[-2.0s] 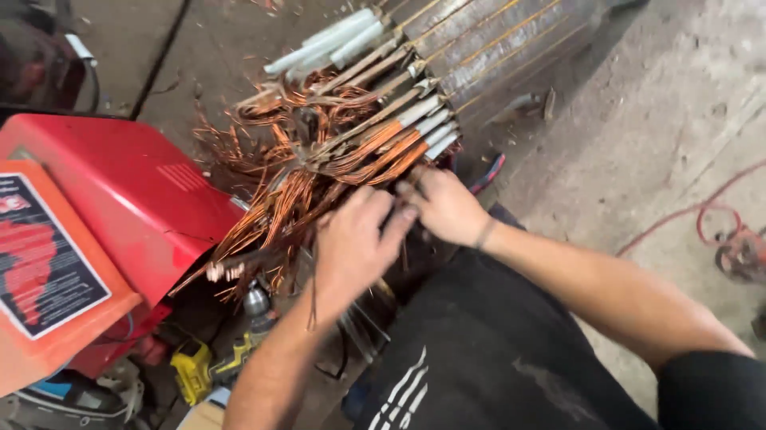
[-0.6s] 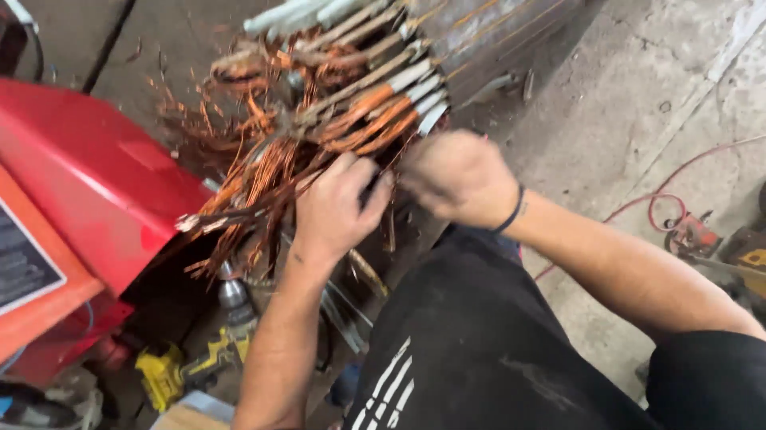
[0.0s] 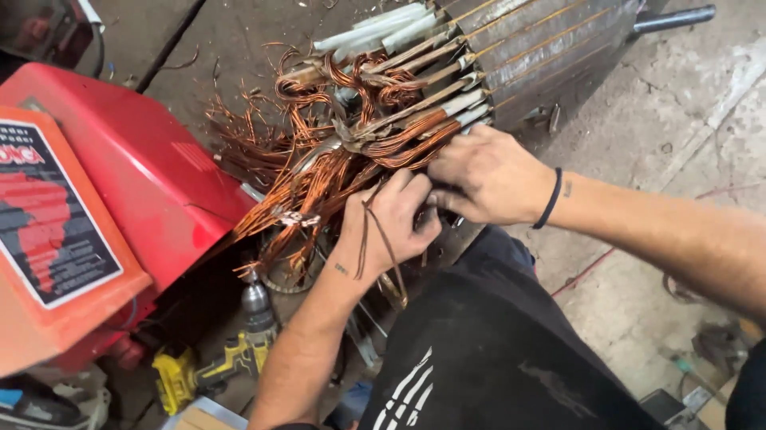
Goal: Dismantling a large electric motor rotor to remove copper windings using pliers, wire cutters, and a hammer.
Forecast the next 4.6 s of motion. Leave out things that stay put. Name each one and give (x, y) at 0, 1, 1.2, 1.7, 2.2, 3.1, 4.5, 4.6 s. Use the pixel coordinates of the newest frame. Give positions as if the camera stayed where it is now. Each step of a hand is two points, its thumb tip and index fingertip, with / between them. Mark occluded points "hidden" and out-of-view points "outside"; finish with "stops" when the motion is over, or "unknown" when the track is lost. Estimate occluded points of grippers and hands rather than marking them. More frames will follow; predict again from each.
red and black handled pliers: (490, 186) (490, 186) (490, 186) (477, 198) (477, 192) (505, 190) (493, 196) (490, 207)
long white insulation strip: (478, 124) (478, 124) (478, 124) (478, 124) (478, 124) (478, 124) (478, 146) (476, 158)
bundle of loose copper windings: (341, 203) (356, 198) (375, 202) (384, 200) (388, 208) (370, 218) (367, 201) (367, 201)
left hand: (441, 209)/(421, 206) (438, 219)/(418, 199) (452, 205)/(437, 179) (433, 185)/(429, 192) (446, 165)/(420, 189) (445, 171)/(426, 187) (526, 185)/(526, 203) (524, 189)/(521, 202)
right hand: (430, 200)/(442, 183) (434, 188)/(443, 168) (515, 168)/(522, 155) (492, 199)/(482, 174) (494, 187)/(470, 170) (522, 231)/(499, 220) (507, 248)/(516, 249) (499, 250)/(508, 249)

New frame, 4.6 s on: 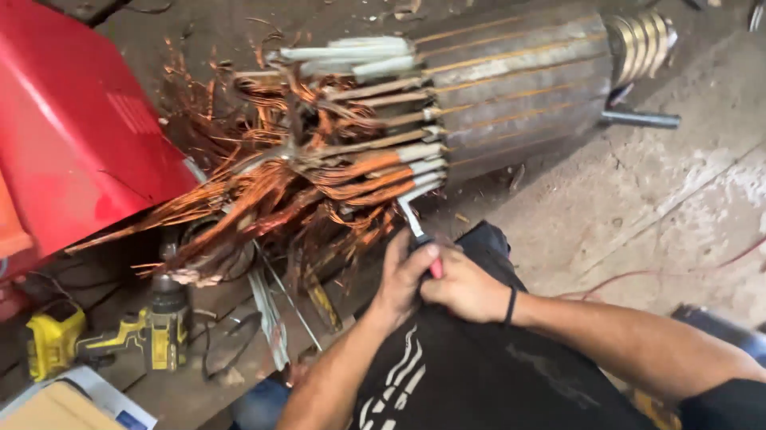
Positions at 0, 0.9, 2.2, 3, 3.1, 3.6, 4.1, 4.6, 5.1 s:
red and black handled pliers: (423, 240) (392, 264) (475, 212) (452, 212) (447, 213) (449, 217) (437, 228) (413, 238) (430, 241)
long white insulation strip: (420, 191) (426, 176) (426, 176) (429, 172) (424, 174) (424, 179) (414, 181) (398, 185) (391, 175)
bundle of loose copper windings: (278, 222) (278, 222) (275, 205) (286, 206) (284, 206) (274, 207) stops
left hand: (449, 238)/(446, 248) (401, 306)/(382, 248) (377, 200)/(360, 203) (386, 198)/(365, 203) (384, 197)/(364, 202) (419, 253)/(405, 236) (460, 233)/(460, 223) (436, 244)/(436, 233) (315, 335)/(307, 324)
right hand: (422, 282)/(431, 282) (408, 313)/(407, 302) (489, 254)/(476, 236) (451, 260)/(449, 240) (440, 265)/(438, 247) (452, 266)/(447, 252) (444, 275)/(449, 274) (411, 278)/(430, 277) (325, 348)/(305, 350)

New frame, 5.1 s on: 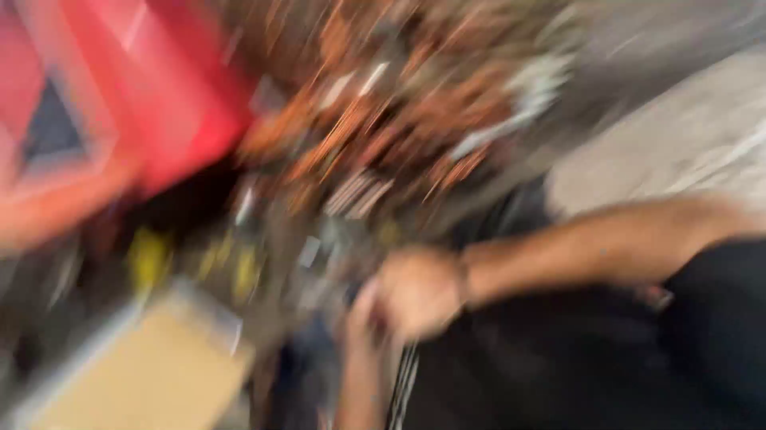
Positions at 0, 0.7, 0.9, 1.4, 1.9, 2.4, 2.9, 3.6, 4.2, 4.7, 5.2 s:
red and black handled pliers: (497, 237) (525, 247) (509, 235) (510, 220) (518, 214) (504, 224) (356, 338) outside (687, 75) (607, 99) (673, 85)
long white insulation strip: (491, 134) (491, 134) (491, 134) (514, 181) (509, 174) (492, 165) (318, 296) outside hidden hidden hidden
bundle of loose copper windings: (367, 178) (369, 181) (378, 182) (379, 174) (374, 177) (374, 177) (374, 177) (391, 186) (372, 179) (372, 173) (360, 180)
left hand: (368, 314)/(358, 302) (446, 211)/(420, 207) (452, 197)/(422, 208) (447, 193)/(423, 203) (492, 229)/(478, 235) (536, 234)/(530, 222) (368, 366)/(354, 299) (493, 191)/(489, 190) (486, 217)/(467, 179) (492, 203)/(463, 213) (484, 201)/(458, 212)
right hand: (374, 328)/(353, 327) (515, 289)/(503, 267) (509, 278)/(499, 257) (504, 263)/(500, 246) (517, 266)/(520, 259) (510, 279)/(514, 277) (399, 359)/(393, 333) outside/(751, 98) (649, 119)/(625, 92) (633, 91)/(638, 107) (639, 104)/(692, 85)

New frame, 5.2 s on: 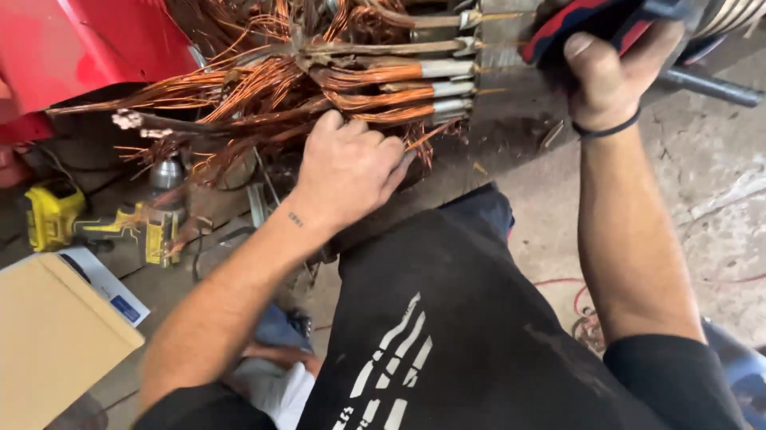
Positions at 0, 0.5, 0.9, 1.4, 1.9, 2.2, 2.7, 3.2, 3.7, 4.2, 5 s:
red and black handled pliers: (604, 19) (607, 26) (582, 37) (588, 48) (469, 200) (443, 167) (442, 174) (437, 170) (471, 199) (633, 183) outside
bundle of loose copper windings: (263, 127) (267, 132) (267, 122) (264, 131) (264, 137) (275, 128) (279, 121) (273, 127) (271, 132) (292, 140) (282, 150)
left hand: (407, 154)/(379, 166) (444, 152)/(421, 153) (432, 155)/(405, 165) (435, 150)/(407, 161) (436, 176)/(406, 166) (436, 189)/(406, 170) (436, 180)/(405, 167) (444, 183)/(406, 175) (425, 137)/(399, 154) (423, 152)/(401, 171) (558, 193)/(536, 212)
right hand: (570, 44)/(623, 18) (560, 51)/(619, 21) (565, 53)/(626, 12) (549, 68)/(571, 34) (451, 228)/(462, 224) (437, 197)/(439, 168) (429, 208)/(433, 189) (428, 190)/(431, 187) (464, 228)/(474, 209) (626, 199)/(625, 185) (728, 157)/(715, 159)

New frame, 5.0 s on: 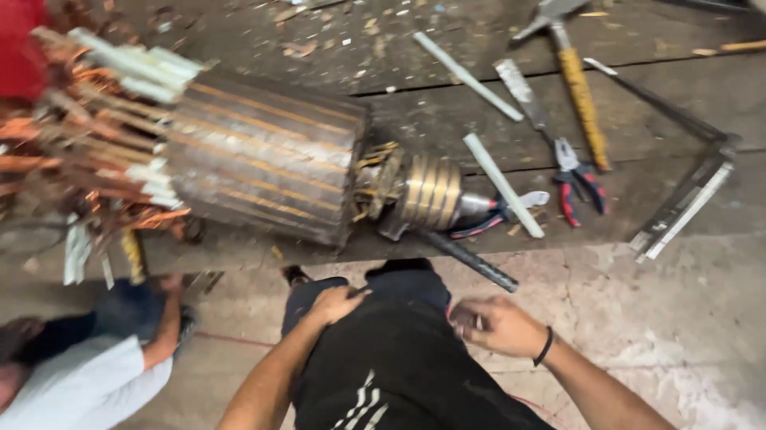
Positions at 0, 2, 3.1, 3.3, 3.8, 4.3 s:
red and black handled pliers: (576, 177) (510, 263) (237, 247) (225, 247) (238, 239) (215, 246)
left hand: (369, 292)/(359, 301) (133, 270)/(143, 243) (160, 247)/(146, 217) (164, 250)/(149, 218) (171, 255)/(156, 217) (177, 297)/(204, 267)
right hand: (464, 318)/(460, 315) (519, 283)/(520, 241) (246, 295)/(260, 249) (227, 293)/(240, 247) (248, 284)/(258, 246) (217, 279)/(253, 249)

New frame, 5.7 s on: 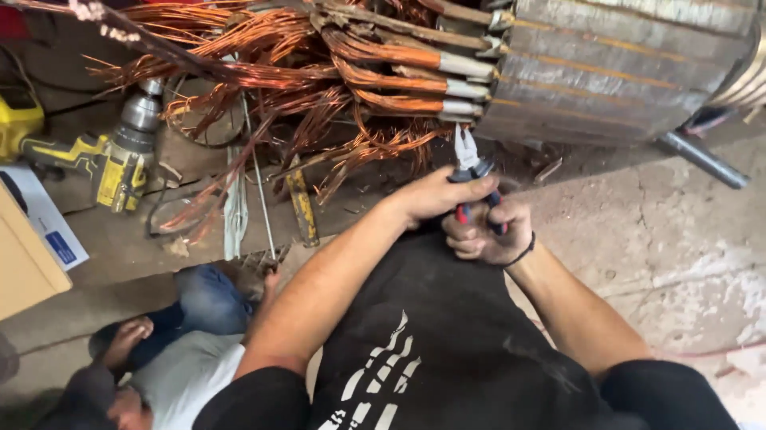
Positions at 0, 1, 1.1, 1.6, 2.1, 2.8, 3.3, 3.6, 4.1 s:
red and black handled pliers: (470, 174) (467, 170) (467, 171) (459, 157) (469, 170) (475, 170) (460, 175) (467, 169) (472, 156)
left hand: (503, 181)/(489, 198) (492, 194)/(486, 179) (489, 194)/(493, 175) (495, 170)/(485, 158) (505, 162)/(482, 165) (497, 185)/(499, 177) (465, 194)/(450, 174) (474, 228)/(467, 214) (461, 232)/(471, 218)
right hand: (500, 217)/(465, 222) (461, 220)/(455, 190) (452, 212)/(462, 183) (439, 199)/(467, 173) (475, 196)/(434, 192) (460, 217)/(456, 218) (474, 208)/(450, 204) (467, 206)/(460, 209) (454, 200)/(462, 195)

